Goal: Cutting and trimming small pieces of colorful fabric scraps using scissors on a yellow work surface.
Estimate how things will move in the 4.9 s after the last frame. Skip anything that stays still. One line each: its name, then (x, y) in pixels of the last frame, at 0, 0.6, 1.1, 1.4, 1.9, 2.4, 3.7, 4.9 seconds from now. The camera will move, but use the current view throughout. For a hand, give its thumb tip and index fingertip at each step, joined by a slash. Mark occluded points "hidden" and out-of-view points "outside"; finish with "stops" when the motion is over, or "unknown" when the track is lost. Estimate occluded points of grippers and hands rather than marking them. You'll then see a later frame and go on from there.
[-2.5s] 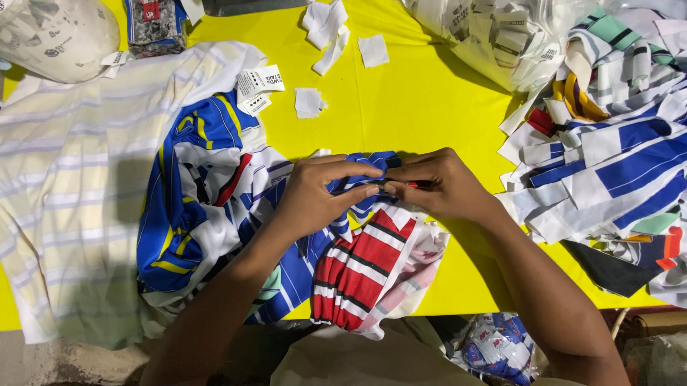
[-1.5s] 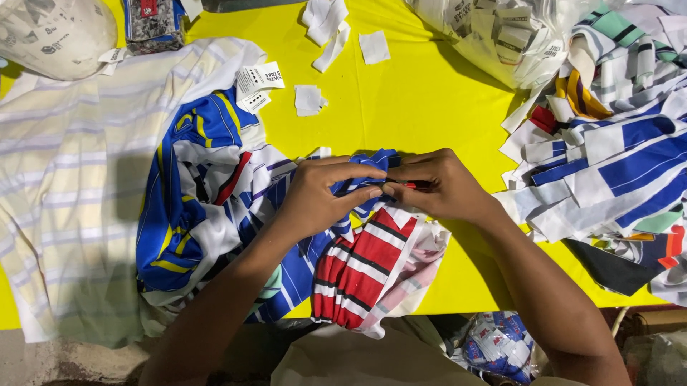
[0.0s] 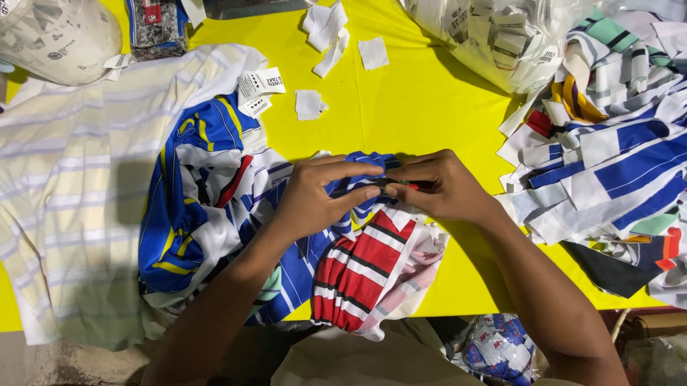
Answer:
red and black thread snips: (408, 184) (421, 169) (419, 167) (419, 161) (416, 163) (413, 162) (409, 167) (415, 162)
blue jersey with white stripes: (352, 184) (353, 188) (355, 197) (357, 194) (349, 189) (348, 198) (342, 185) (338, 182)
left hand: (378, 187)/(385, 168) (376, 196)/(393, 167) (363, 183)/(367, 163) (359, 172)/(367, 171) (349, 161)/(347, 185) (345, 168)/(378, 165) (365, 182)/(377, 180) (361, 172)/(373, 170)
right hand: (389, 190)/(373, 180) (394, 185)/(379, 150) (394, 181)/(391, 175) (395, 173)/(392, 170) (392, 171)/(390, 171) (395, 171)/(389, 172) (390, 172)/(382, 173) (394, 168)/(383, 154)

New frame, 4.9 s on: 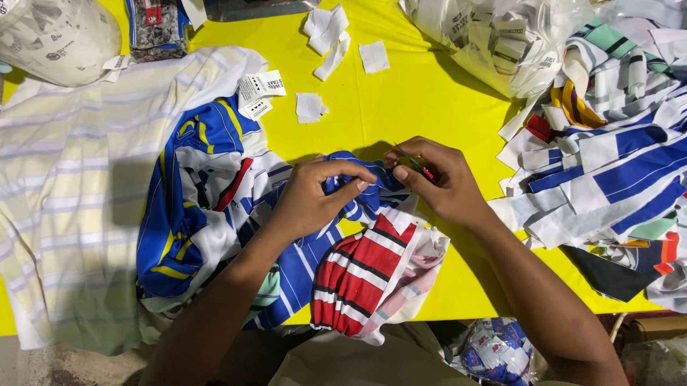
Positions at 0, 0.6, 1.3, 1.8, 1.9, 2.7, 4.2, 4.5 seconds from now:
red and black thread snips: (419, 166) (410, 176) (406, 184) (404, 183) (404, 182) (407, 180) (406, 188) (406, 188)
left hand: (365, 176)/(377, 174) (366, 175)/(369, 166) (370, 179)/(376, 170) (367, 178)/(371, 169) (368, 179)/(371, 168) (369, 179)/(373, 166) (373, 189)/(381, 176) (372, 189)/(380, 174)
right hand: (398, 172)/(387, 158) (401, 178)/(376, 167) (390, 191)/(376, 179) (390, 190)/(378, 178) (390, 190)/(378, 177) (394, 186)/(380, 171) (389, 192)/(377, 182) (390, 192)/(377, 180)

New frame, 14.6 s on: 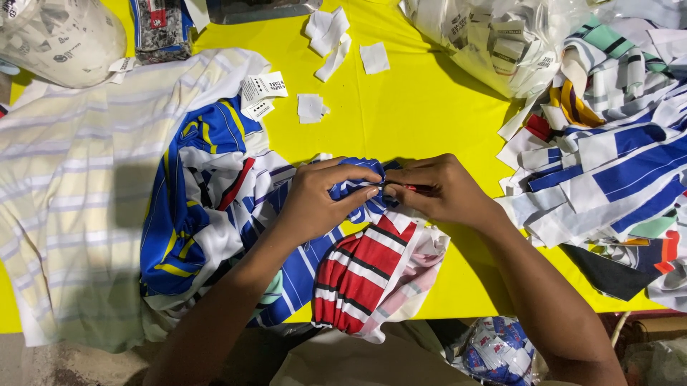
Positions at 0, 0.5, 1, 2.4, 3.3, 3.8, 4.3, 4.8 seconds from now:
red and black thread snips: (410, 188) (409, 186) (411, 186) (412, 185) (413, 183) (420, 169) stops
blue jersey with white stripes: (346, 189) (346, 189) (346, 189) (345, 187) (353, 199) (366, 198) (347, 192) (368, 203)
left hand: (377, 188)/(382, 175) (377, 188)/(382, 174) (378, 189)/(383, 175) (375, 186)/(380, 169) (377, 202)/(381, 181) (355, 180)/(362, 171) (366, 189)/(370, 180) (357, 190)/(380, 202)
right hand: (390, 189)/(373, 178) (389, 189)/(372, 178) (391, 189)/(374, 178) (394, 186)/(377, 177) (388, 199)/(385, 197) (400, 179)/(392, 175) stops

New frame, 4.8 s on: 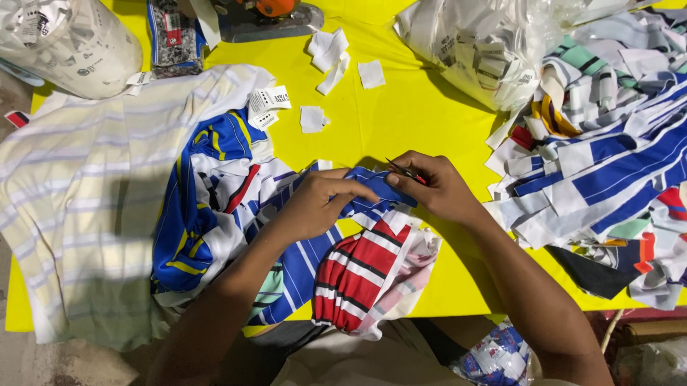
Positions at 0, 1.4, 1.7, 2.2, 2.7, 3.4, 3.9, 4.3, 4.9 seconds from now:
red and black thread snips: (408, 173) (399, 187) (395, 187) (399, 186) (399, 187) (402, 190) stops
blue jersey with white stripes: (363, 202) (352, 194) (341, 183) (339, 185) (338, 186) (349, 189) stops
left hand: (353, 190)/(374, 201) (352, 172)/(369, 168) (359, 177)/(367, 165) (360, 179)/(368, 172) (360, 180)/(367, 173) (369, 190)/(376, 174) stops
right hand: (391, 179)/(383, 176) (387, 192)/(369, 184) (385, 192)/(365, 181) (387, 190)/(368, 177) (384, 192)/(369, 179) (385, 191)/(370, 187) stops

